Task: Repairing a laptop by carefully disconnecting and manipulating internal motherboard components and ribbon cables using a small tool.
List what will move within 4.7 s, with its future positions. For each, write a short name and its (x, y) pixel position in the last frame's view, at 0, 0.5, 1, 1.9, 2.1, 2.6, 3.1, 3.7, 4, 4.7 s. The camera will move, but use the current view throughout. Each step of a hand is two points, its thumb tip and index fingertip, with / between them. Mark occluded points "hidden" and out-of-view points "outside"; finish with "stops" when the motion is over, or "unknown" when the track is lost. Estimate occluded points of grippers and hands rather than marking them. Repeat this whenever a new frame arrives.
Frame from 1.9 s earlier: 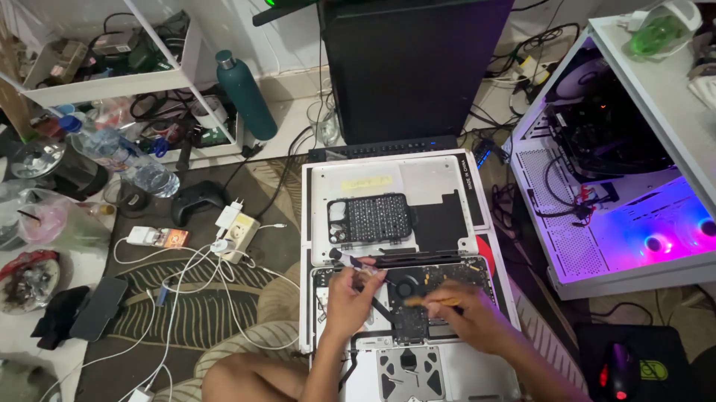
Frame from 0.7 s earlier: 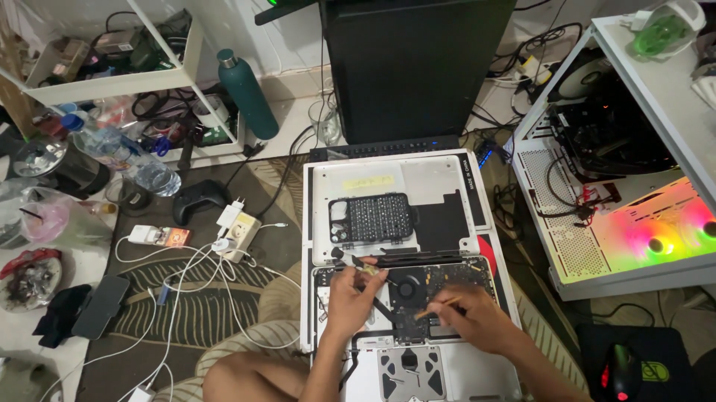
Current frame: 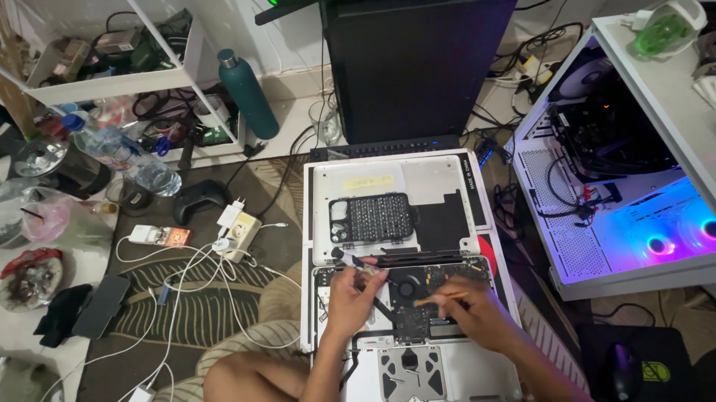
right hand: (437, 299)/(439, 313) (443, 294)/(436, 298) (442, 295)/(445, 312) (440, 299)/(432, 307) (436, 304)/(448, 324) (437, 304)/(438, 323) (439, 297)/(421, 299) (435, 300)/(426, 313) (436, 302)/(443, 321) (441, 293)/(435, 298)

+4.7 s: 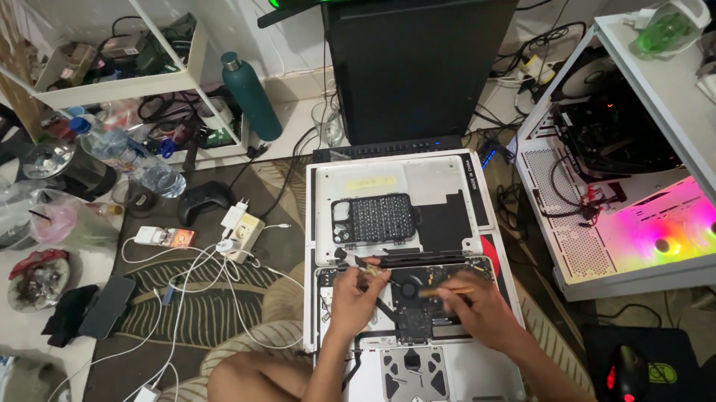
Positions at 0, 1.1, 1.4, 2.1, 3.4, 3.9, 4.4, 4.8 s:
small orange-handled brush: (444, 291) (443, 290) (443, 290) (440, 304) (440, 295) (439, 295) (440, 310) (438, 293)
right hand: (444, 294)/(438, 299) (442, 296)/(435, 294) (440, 299)/(434, 295) (438, 304)/(444, 325) (437, 299)/(420, 297) (439, 299)/(434, 308) (437, 306)/(435, 318) (438, 301)/(432, 303)

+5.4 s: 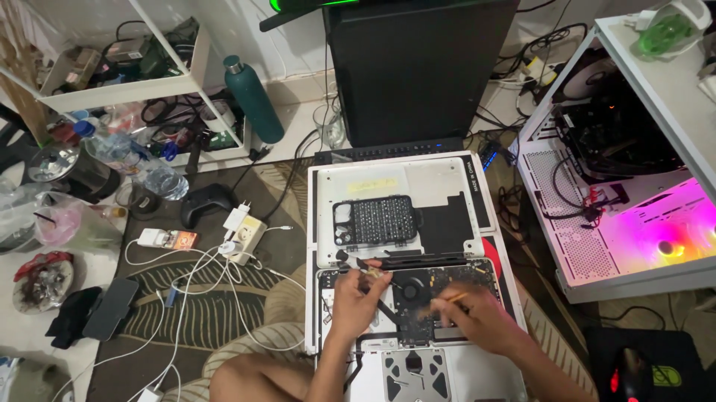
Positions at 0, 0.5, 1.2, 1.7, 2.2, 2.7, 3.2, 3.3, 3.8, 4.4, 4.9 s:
right hand: (438, 305)/(432, 321) (441, 300)/(435, 309) (441, 301)/(436, 314) (438, 304)/(435, 319) (439, 303)/(441, 322) (442, 297)/(437, 308) (442, 297)/(446, 319) (441, 299)/(442, 316) (439, 306)/(439, 321) (444, 297)/(436, 298) (442, 298)/(426, 305)

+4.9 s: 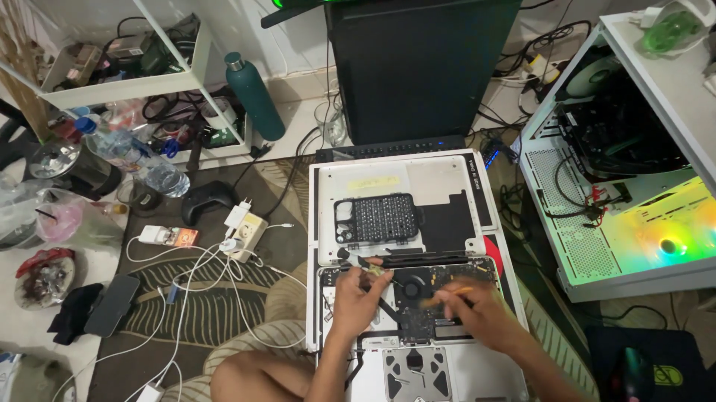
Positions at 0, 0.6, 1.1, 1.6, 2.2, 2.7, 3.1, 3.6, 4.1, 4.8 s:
small orange-handled brush: (443, 298) (446, 315) (445, 290) (443, 306) (440, 308) (441, 310) (440, 298) (441, 294) (440, 290) (439, 304)
right hand: (442, 297)/(426, 304) (441, 309)/(443, 325) (444, 296)/(435, 296) (441, 302)/(441, 319) (438, 308)/(437, 323) (440, 307)/(435, 321) (439, 300)/(423, 302) (442, 299)/(423, 292) (441, 299)/(433, 301) (438, 304)/(443, 326)

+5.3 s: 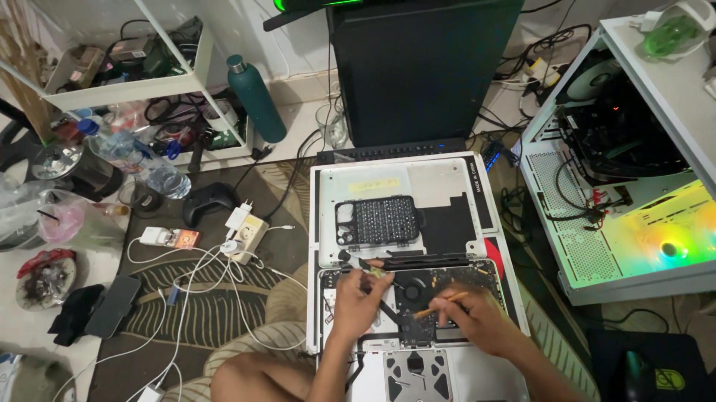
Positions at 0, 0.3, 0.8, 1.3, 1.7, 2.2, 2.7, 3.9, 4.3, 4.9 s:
small orange-handled brush: (440, 306) (438, 301) (436, 295) (438, 291) (438, 299) (437, 294) (434, 292) (428, 284) (425, 293) (429, 292)
right hand: (441, 306)/(441, 326) (438, 301)/(426, 311) (440, 301)/(432, 307) (440, 298)/(431, 292) (438, 302)/(430, 306) (438, 304)/(428, 292) (443, 302)/(426, 292) (439, 301)/(429, 282) (439, 302)/(425, 289) (445, 298)/(430, 291)

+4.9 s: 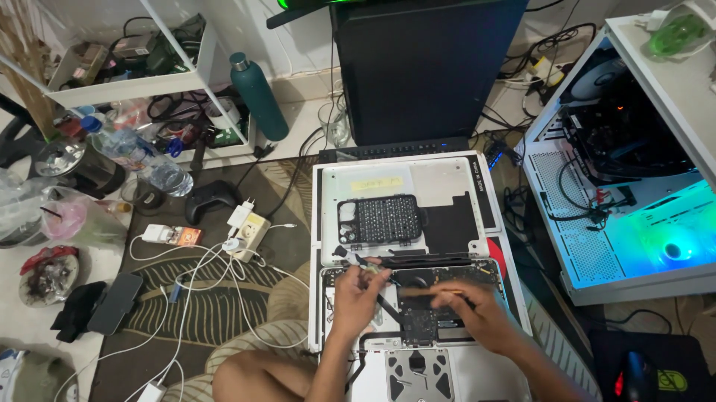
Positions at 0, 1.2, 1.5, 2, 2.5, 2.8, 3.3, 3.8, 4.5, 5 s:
small orange-handled brush: (431, 291) (445, 275) (436, 281) (433, 288) (449, 289) (458, 277) (460, 276) (473, 282) (505, 313) (505, 308)
right hand: (446, 297)/(431, 291) (460, 280)/(449, 273) (446, 290)/(436, 287) (447, 294)/(437, 288) (460, 287)/(450, 288) (467, 282)/(458, 278) (470, 281)/(465, 276) (475, 276)/(472, 285) (502, 303)/(503, 312) (505, 300)/(510, 302)

